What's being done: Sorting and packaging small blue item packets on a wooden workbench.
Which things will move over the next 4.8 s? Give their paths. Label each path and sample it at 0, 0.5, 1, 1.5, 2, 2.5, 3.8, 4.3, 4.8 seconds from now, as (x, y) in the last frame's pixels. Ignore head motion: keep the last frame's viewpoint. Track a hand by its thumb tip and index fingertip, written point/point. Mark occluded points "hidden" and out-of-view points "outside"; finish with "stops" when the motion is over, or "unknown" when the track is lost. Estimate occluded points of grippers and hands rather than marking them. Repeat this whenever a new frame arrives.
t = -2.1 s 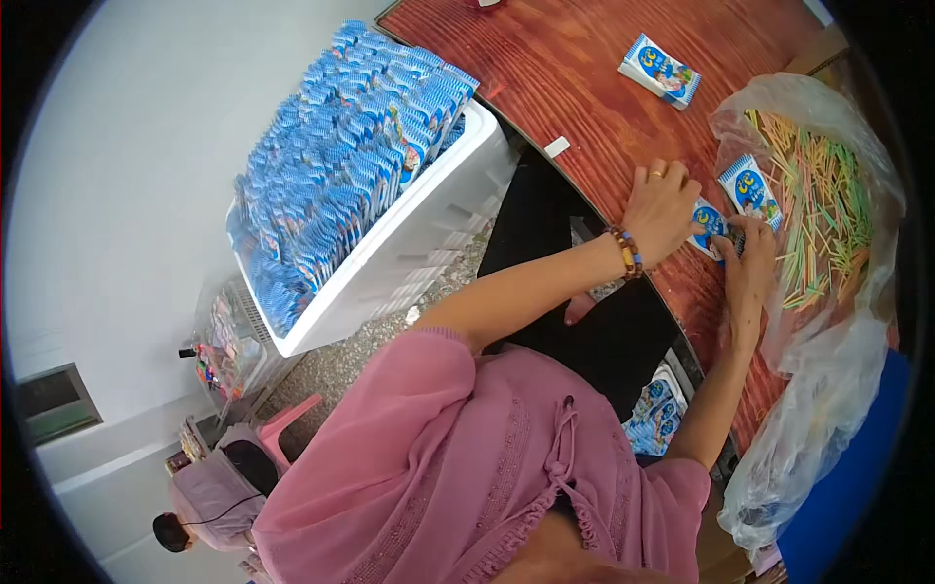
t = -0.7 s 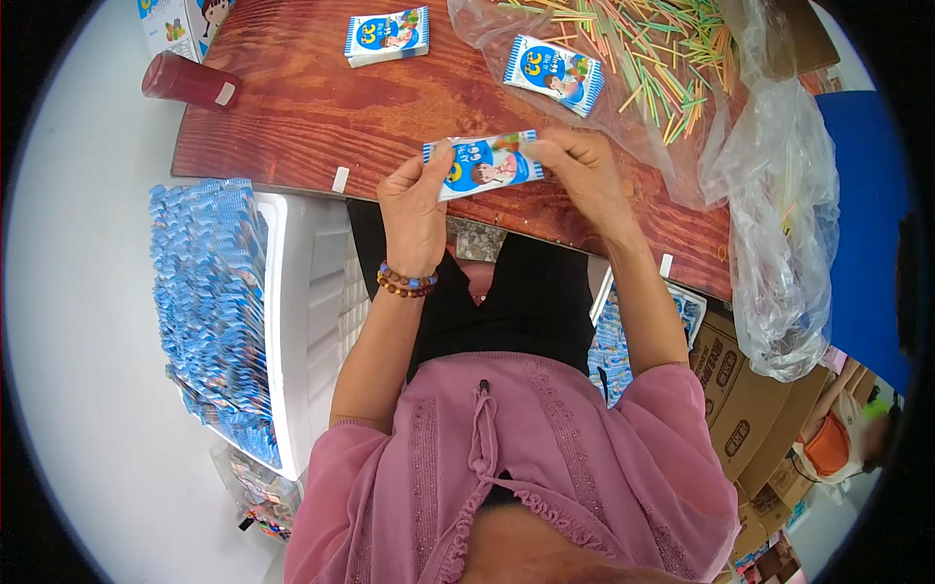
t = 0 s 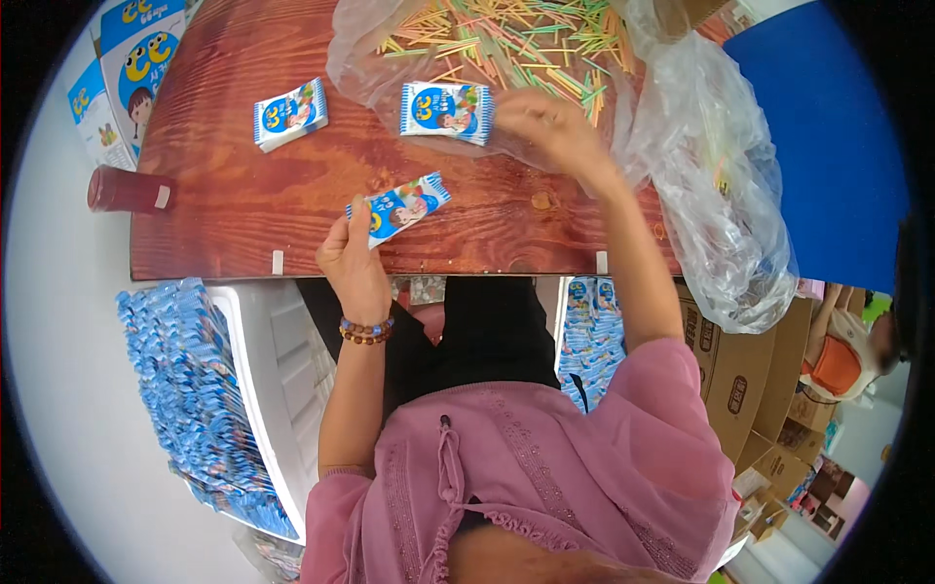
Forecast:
blue and white candy packet: (399, 209) (404, 214) (406, 215) (409, 215) (409, 214) (405, 216) (415, 179) (420, 189) (435, 182)
bunch of colorful candy straws: hidden hidden hidden hidden (582, 62) (564, 79) (525, 116) (475, 148) (473, 159)
left hand: (356, 204)/(374, 209) (363, 212)/(377, 209) (366, 216)/(378, 210) (369, 216)/(377, 207) (369, 215)/(378, 207) (365, 218)/(374, 210) (374, 187)/(393, 182) (375, 193)/(399, 187) (394, 186)/(419, 176)
right hand: (508, 121)/(498, 118) (598, 80)/(606, 86) (573, 79)/(586, 78) (542, 99)/(553, 85) (575, 73)/(574, 73) (557, 83)/(555, 74) (541, 99)/(513, 93) (472, 141)/(457, 136) (500, 138)/(452, 123)

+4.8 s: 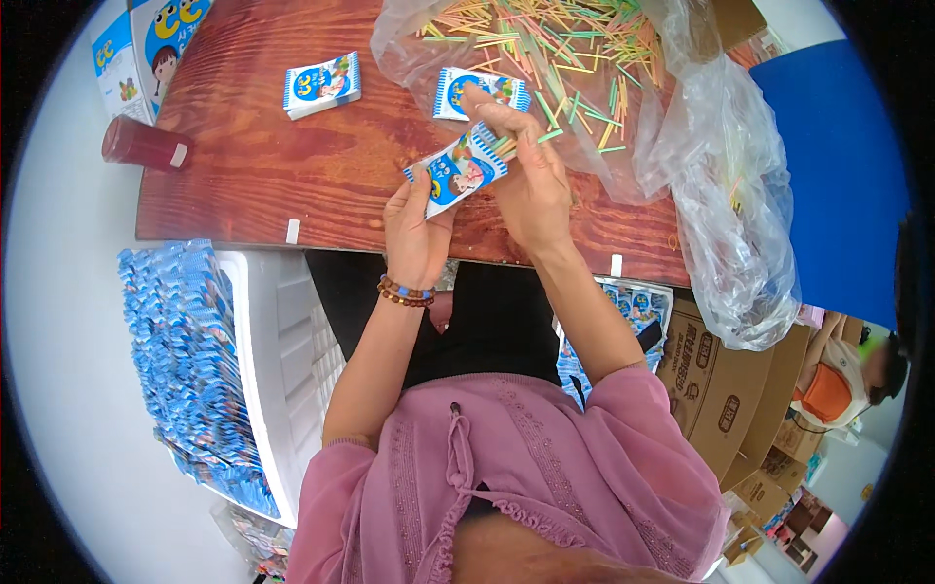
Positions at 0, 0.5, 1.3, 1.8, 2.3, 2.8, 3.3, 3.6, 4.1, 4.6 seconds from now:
blue and white candy packet: (457, 169) (448, 178) (452, 179) (453, 178) (455, 178) (453, 178) (453, 177) (453, 176) (438, 175) (447, 160)
green candy straws: hidden hidden hidden hidden (590, 126) (603, 97) (508, 124) (488, 139) hidden hidden
left hand: (416, 169)/(442, 162) (407, 177)/(430, 168) (410, 178)/(430, 171) (409, 179)/(429, 173) (411, 178)/(431, 173) (409, 178)/(430, 172) (411, 176)/(431, 169) (408, 180)/(428, 169) (405, 176)/(425, 166) (399, 179)/(412, 160)
right hand: (531, 130)/(485, 111) (592, 110)/(587, 101) (581, 123)/(586, 123) (582, 123)/(586, 122) (582, 128)/(581, 124) (604, 100)/(603, 102) (511, 140)/(501, 131) (487, 152)/(476, 138) (478, 166)/(460, 147) (480, 164)/(467, 152)

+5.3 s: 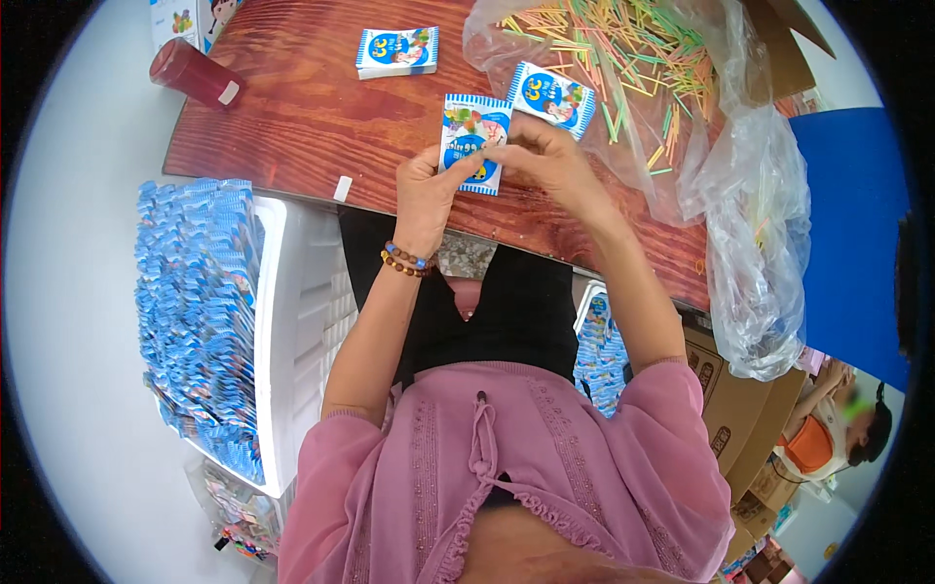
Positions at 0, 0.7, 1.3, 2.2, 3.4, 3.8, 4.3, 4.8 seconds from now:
blue and white candy packet: (473, 143) (397, 92) (401, 81) stops
blue and white candy packet: (551, 99) (551, 99) (548, 102) (535, 97) (505, 128) (521, 148) (490, 185) (484, 188)
left hand: (479, 155)/(482, 146) (391, 94)/(388, 90) (510, 108)/(493, 88) (512, 91)/(506, 85) (472, 110)/(486, 119) (492, 122)/(511, 133) (470, 170)/(475, 176) (468, 173)/(471, 181)
right hand: (500, 138)/(496, 147) (412, 79)/(414, 93) (575, 100)/(592, 81) (580, 95)/(571, 88) (577, 135)/(570, 131) (545, 169)/(536, 154) (692, 66)/(689, 59) (687, 70)/(680, 59)

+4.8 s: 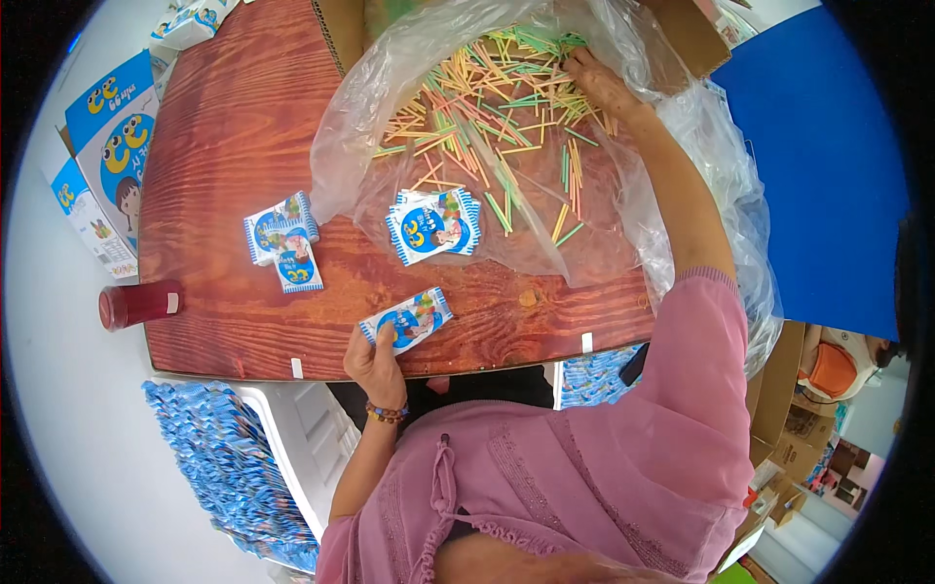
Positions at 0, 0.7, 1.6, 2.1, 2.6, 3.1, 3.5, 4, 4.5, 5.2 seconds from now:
blue and white candy packet: (408, 321) (410, 316) (404, 314) (404, 311) (404, 265) (381, 287) (367, 286) (323, 291) (312, 296) (310, 289)
bunch of colorful candy straws: hidden (583, 53) (537, 122) (545, 128) (497, 182) (418, 256) (375, 280) hidden hidden hidden
left hand: (385, 323)/(392, 325) (389, 319)/(393, 318) (387, 315)/(390, 312) (384, 312)/(388, 305) (360, 270)/(385, 268) (345, 283)/(371, 276) (334, 287)/(361, 268) (307, 302)/(324, 272) (312, 302)/(311, 284) (315, 304)/(309, 291)
right hand: (579, 76)/(567, 67) (572, 66)/(566, 62) (525, 132)/(520, 122) (543, 124)/(539, 118) (514, 161)/(499, 150) (435, 241)/(416, 225) (385, 273)/(358, 225) (363, 281)/(317, 259) (332, 284)/(331, 283) (325, 277)/(334, 287)

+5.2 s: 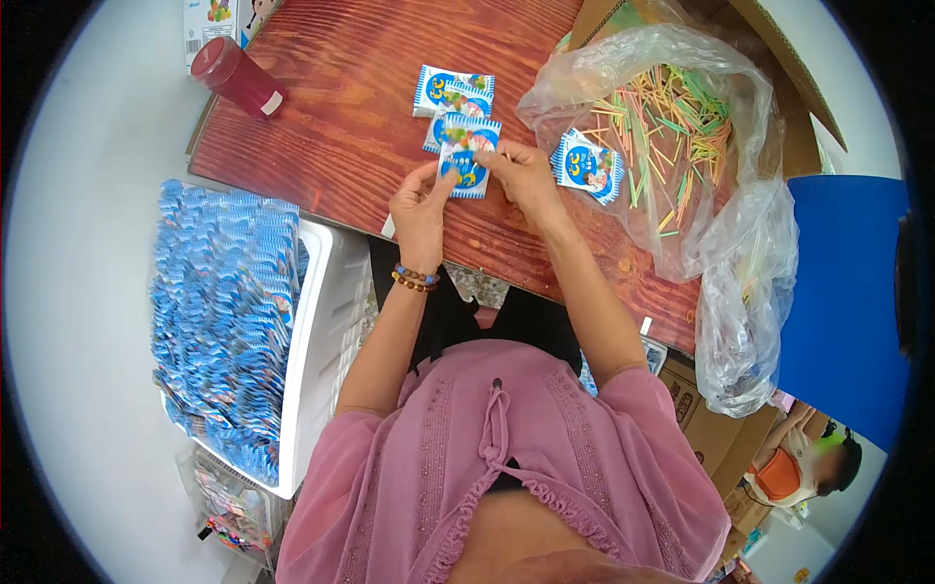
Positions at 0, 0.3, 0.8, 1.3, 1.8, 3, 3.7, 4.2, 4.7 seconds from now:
blue and white candy packet: (467, 155) (461, 130) stops
blue and white candy packet: (587, 165) (587, 165) (590, 162) (582, 165) (574, 189) (580, 192) (555, 191) (557, 198) (536, 231)
blue and white candy packet: hidden hidden hidden hidden hidden (575, 206) (529, 202) stops
left hand: (452, 174)/(448, 161) (447, 164)/(430, 143) (565, 168)/(544, 154) (551, 158)/(541, 157) (561, 173)/(560, 171) (563, 182)/(564, 178) (529, 166)/(538, 177) (525, 174)/(534, 187) (506, 213)/(512, 219)
right hand: (479, 155)/(478, 169) (476, 125)/(478, 136) (599, 185)/(601, 183) (602, 179)/(614, 172) (596, 192)/(593, 187) (598, 191)/(591, 183) (610, 201)/(605, 188) (636, 156)/(628, 151) (699, 154)/(698, 128)

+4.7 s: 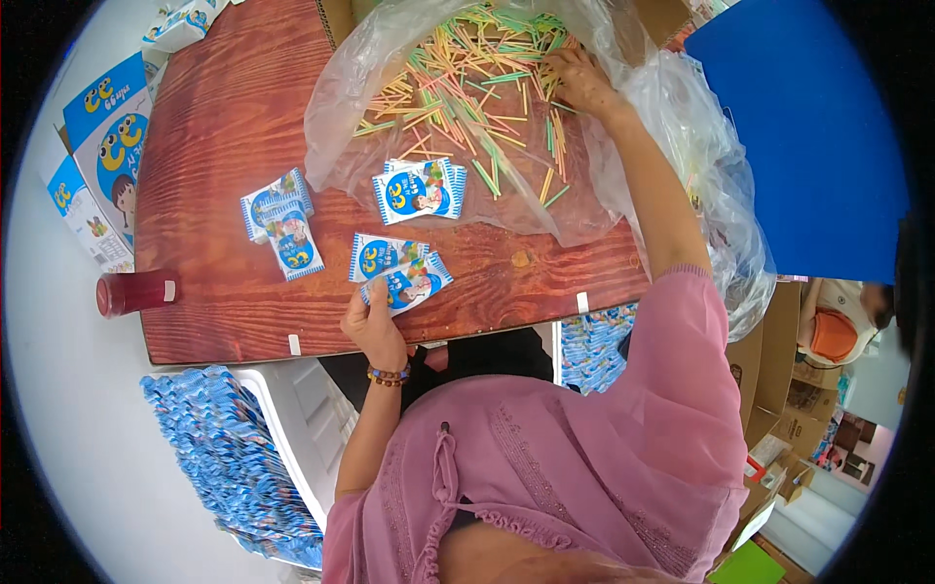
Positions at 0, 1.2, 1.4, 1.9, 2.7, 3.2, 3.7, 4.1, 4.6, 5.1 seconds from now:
blue and white candy packet: (408, 285) (409, 286) (407, 286) (410, 285) (409, 278) (410, 275) (399, 263) (407, 230) (397, 242) (382, 239)
bunch of colorful candy straws: hidden hidden hidden hidden (535, 39) (516, 95) (525, 99) (460, 181) (431, 218) hidden
left hand: (376, 282)/(387, 282) (378, 287)/(386, 285) (378, 288)/(385, 286) (382, 287)/(386, 283) (383, 281)/(386, 275) (384, 277)/(388, 272) (368, 262)/(385, 257) (366, 232)/(389, 221) (359, 241)/(381, 230) (345, 243)/(368, 227)
right hand: (563, 82)/(546, 57) (556, 72)/(548, 61) (548, 61)/(542, 52) (517, 58)/(517, 50) (532, 44)/(529, 45) (506, 98)/(503, 91) (529, 89)/(514, 85) (479, 160)/(457, 156) (438, 202)/(423, 197) (398, 232)/(389, 185)

